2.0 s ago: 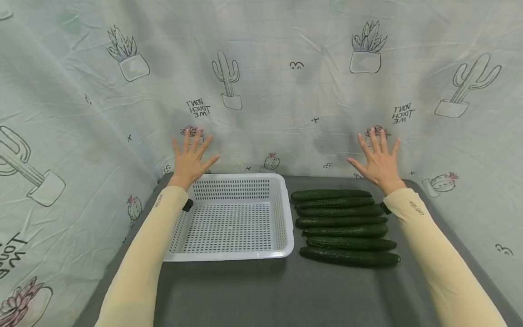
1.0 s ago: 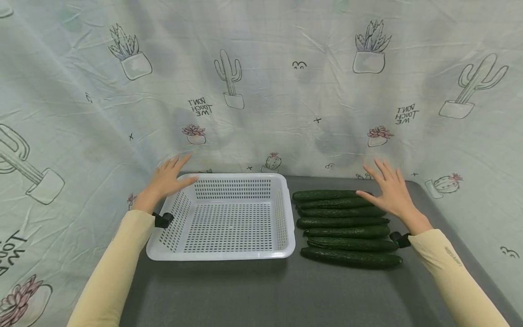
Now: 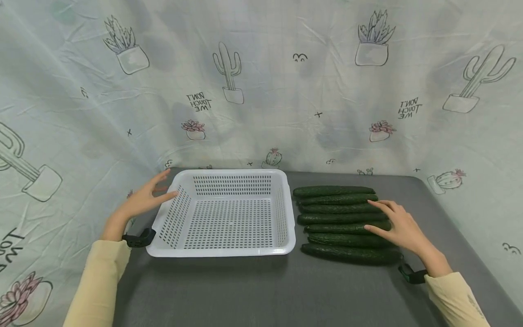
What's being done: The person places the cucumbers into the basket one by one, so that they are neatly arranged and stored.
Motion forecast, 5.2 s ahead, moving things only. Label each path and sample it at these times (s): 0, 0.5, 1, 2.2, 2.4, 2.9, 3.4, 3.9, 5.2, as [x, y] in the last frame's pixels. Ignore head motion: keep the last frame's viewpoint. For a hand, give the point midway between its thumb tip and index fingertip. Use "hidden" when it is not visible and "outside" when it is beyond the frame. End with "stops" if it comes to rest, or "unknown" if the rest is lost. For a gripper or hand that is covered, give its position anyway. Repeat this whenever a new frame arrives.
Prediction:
dark green cucumber: [352, 254] [352, 254] [352, 254] [352, 254] [352, 254] [351, 254] [351, 255] [352, 239] [325, 199]
left hand: [168, 181] [161, 190] [168, 193] stops
right hand: [367, 216] [367, 235] [367, 254] [366, 259] [365, 259] [354, 260] [354, 258] [357, 244] [328, 202]

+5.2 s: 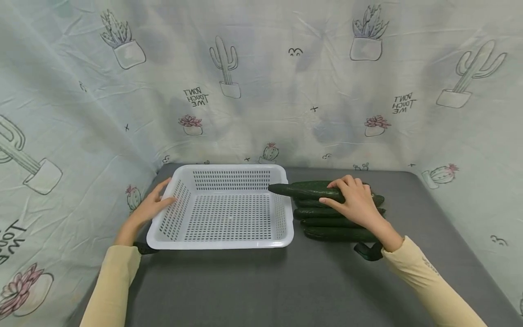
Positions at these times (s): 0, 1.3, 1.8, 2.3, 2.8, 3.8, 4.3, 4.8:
dark green cucumber: [321, 193] [266, 184] [245, 202] [234, 218] [229, 228] [234, 236] stops
right hand: [324, 196] [269, 186] [250, 203] [237, 220] [232, 229] [234, 234] [231, 240] [230, 237]

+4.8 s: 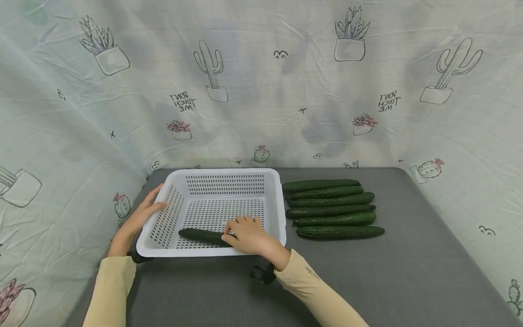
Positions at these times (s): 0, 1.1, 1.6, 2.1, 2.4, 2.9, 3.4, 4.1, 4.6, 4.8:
right hand: [220, 239] [252, 221] [278, 213] [298, 217] [310, 222] [325, 229] [337, 236] [339, 236] stops

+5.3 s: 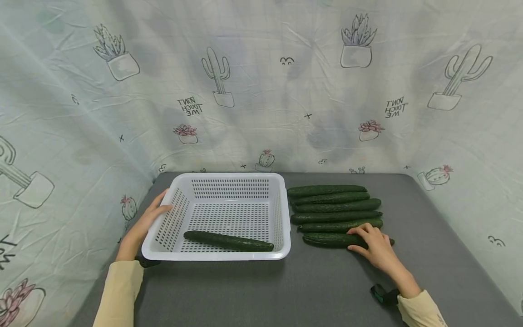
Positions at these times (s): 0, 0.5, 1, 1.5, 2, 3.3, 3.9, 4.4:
dark green cucumber: [348, 240] [350, 236] [345, 223] [339, 214] [335, 213] [311, 193] [284, 195] [267, 195]
right hand: [348, 244] [348, 239] [345, 226] [337, 216] [330, 215] [300, 194] [274, 196] [256, 196]

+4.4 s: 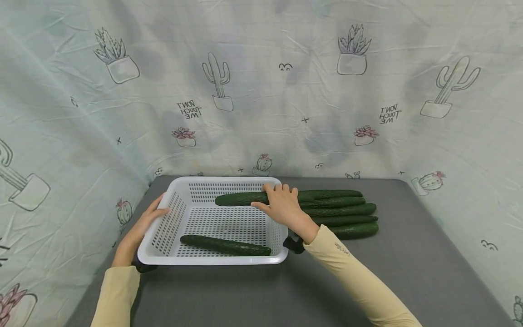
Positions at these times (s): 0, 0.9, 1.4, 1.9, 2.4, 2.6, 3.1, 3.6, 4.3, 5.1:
dark green cucumber: [265, 198] [238, 204] [233, 203] [231, 207] [233, 211] [232, 212] [233, 220] [227, 231] stops
right hand: [254, 199] [228, 203] [223, 202] [222, 206] [225, 211] [225, 213] [226, 222] [223, 219] [226, 209] [246, 198]

